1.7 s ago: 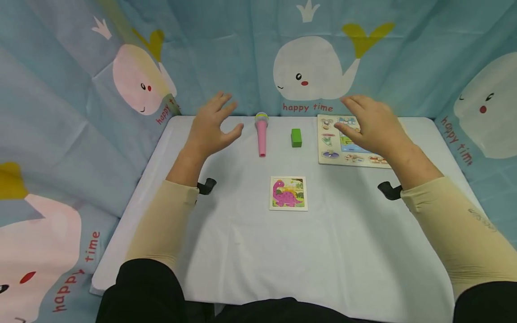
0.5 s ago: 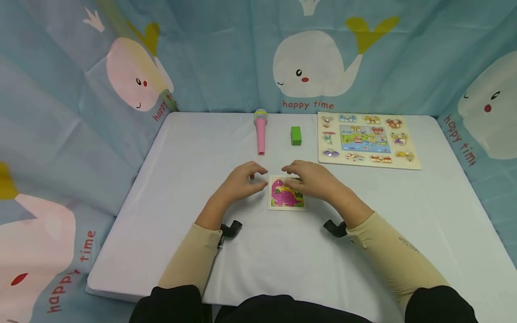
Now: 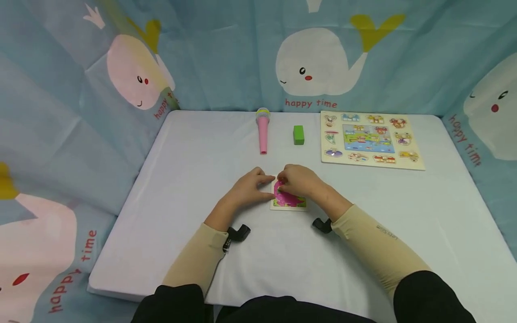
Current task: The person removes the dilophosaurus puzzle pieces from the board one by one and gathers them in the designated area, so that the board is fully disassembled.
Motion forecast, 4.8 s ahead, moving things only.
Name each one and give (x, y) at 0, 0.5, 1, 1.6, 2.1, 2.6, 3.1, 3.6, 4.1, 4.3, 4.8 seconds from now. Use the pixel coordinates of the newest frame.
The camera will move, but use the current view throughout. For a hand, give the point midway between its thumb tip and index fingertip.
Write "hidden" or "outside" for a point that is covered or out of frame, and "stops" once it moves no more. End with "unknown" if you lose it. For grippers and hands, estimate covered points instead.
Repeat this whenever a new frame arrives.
pink dinosaur head puzzle piece: (278, 185) (278, 183) (282, 181) (299, 173) (316, 178) (317, 183) stops
right hand: (274, 186) (275, 183) (276, 181) (296, 175) (314, 178) (314, 183) (311, 180) (295, 182) (288, 185) stops

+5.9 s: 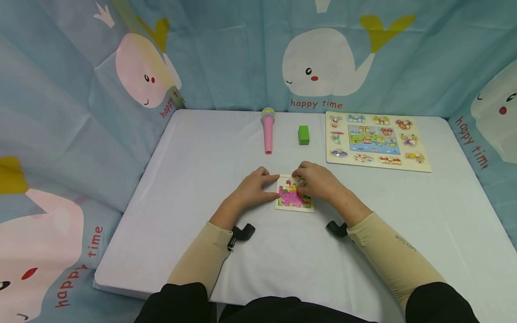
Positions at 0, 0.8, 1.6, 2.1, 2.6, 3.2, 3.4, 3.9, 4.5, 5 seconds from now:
cream puzzle piece with pink tab: (294, 181) (308, 172) (334, 180) (336, 184) (335, 184) hidden hidden hidden hidden hidden
green foliage corner puzzle piece: (306, 183) (306, 183) (306, 183) (306, 183) (306, 183) (306, 183) (306, 183) (305, 183) (307, 184) (324, 178)
right hand: (290, 184) (308, 175) (335, 182) (336, 186) (333, 184) (312, 185) (305, 187) (301, 189) (306, 185) (324, 179)

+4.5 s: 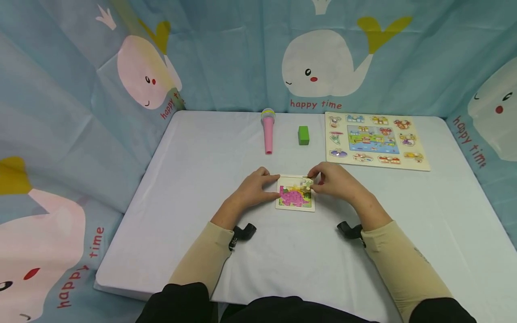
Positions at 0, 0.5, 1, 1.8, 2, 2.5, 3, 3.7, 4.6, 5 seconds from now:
green foliage corner puzzle piece: (307, 183) (324, 178) (346, 180) (354, 185) (354, 186) hidden hidden (354, 186) stops
pink dinosaur neck puzzle piece: (285, 191) (285, 191) (285, 191) (285, 191) (285, 191) (285, 191) (285, 191) (285, 191) (285, 189) (299, 185)
right hand: (306, 185) (324, 178) (345, 179) (352, 187) (352, 185) (337, 177) (313, 180) (282, 193) (284, 191) (298, 186)

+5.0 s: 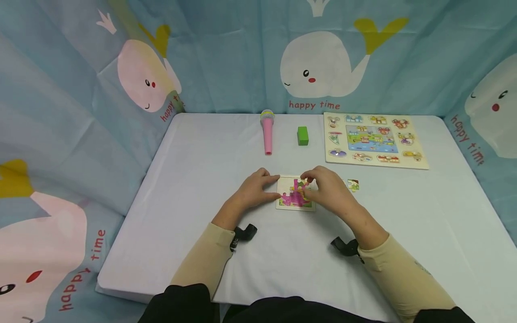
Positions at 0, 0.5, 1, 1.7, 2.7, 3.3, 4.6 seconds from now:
pink dinosaur neck puzzle piece: (299, 185) (321, 190) (322, 195) hidden hidden hidden (322, 197)
pink and yellow center puzzle piece: (296, 195) (296, 195) (296, 195) (296, 195) (295, 190) (311, 190) (335, 196)
right hand: (298, 186) (319, 192) (322, 198) (310, 194) (291, 191) (310, 190) (334, 197)

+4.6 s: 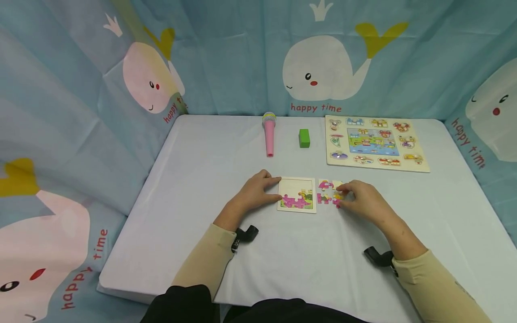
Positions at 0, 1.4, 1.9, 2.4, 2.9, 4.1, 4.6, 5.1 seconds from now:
yellow and green edge puzzle piece: (307, 195) (306, 194) (314, 192) (335, 192) (352, 200) hidden hidden (356, 202)
right hand: (335, 199) (306, 197) (314, 193) (337, 193) (353, 201) (336, 189) (309, 189) (282, 200)

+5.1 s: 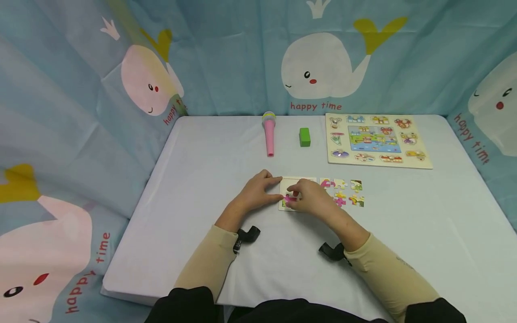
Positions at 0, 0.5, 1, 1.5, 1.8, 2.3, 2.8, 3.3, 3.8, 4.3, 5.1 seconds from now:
pink and green corner puzzle piece: (287, 202) (288, 200) (288, 200) (290, 198) (298, 194) (320, 206) (327, 214) (326, 212) hidden hidden hidden
right hand: (283, 200) (282, 204) (281, 204) (283, 200) (293, 197) (318, 207) (322, 216) (318, 211) (299, 206) (296, 207) (303, 205)

